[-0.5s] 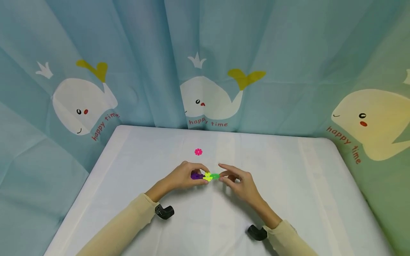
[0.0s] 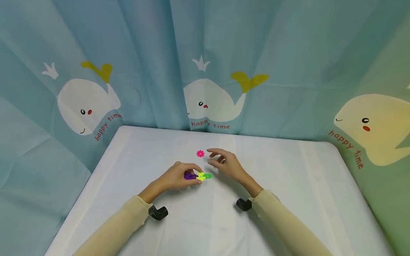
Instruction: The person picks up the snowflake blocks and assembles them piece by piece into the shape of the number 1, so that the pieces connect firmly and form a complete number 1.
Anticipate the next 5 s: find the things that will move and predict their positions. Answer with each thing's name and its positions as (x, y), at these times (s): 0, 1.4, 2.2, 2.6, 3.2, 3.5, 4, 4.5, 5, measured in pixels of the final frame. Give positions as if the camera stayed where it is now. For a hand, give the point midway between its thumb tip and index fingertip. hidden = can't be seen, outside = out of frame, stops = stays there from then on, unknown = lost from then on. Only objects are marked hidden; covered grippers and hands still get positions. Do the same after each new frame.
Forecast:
purple, yellow and green snowflake block chain: (198, 176) (198, 176) (198, 175) (199, 175) (201, 176) (201, 175) (203, 176) (204, 176) (208, 178)
pink snowflake block: (201, 154) (206, 157) (222, 171) (220, 174) (218, 176) (218, 176) (219, 177) (220, 177) (225, 179)
left hand: (210, 179) (209, 178) (209, 178) (210, 178) (212, 178) (213, 178) (214, 179) (215, 179) (219, 181)
right hand: (216, 157) (212, 158) (229, 171) (228, 174) (225, 177) (225, 177) (226, 179) (227, 178) (232, 180)

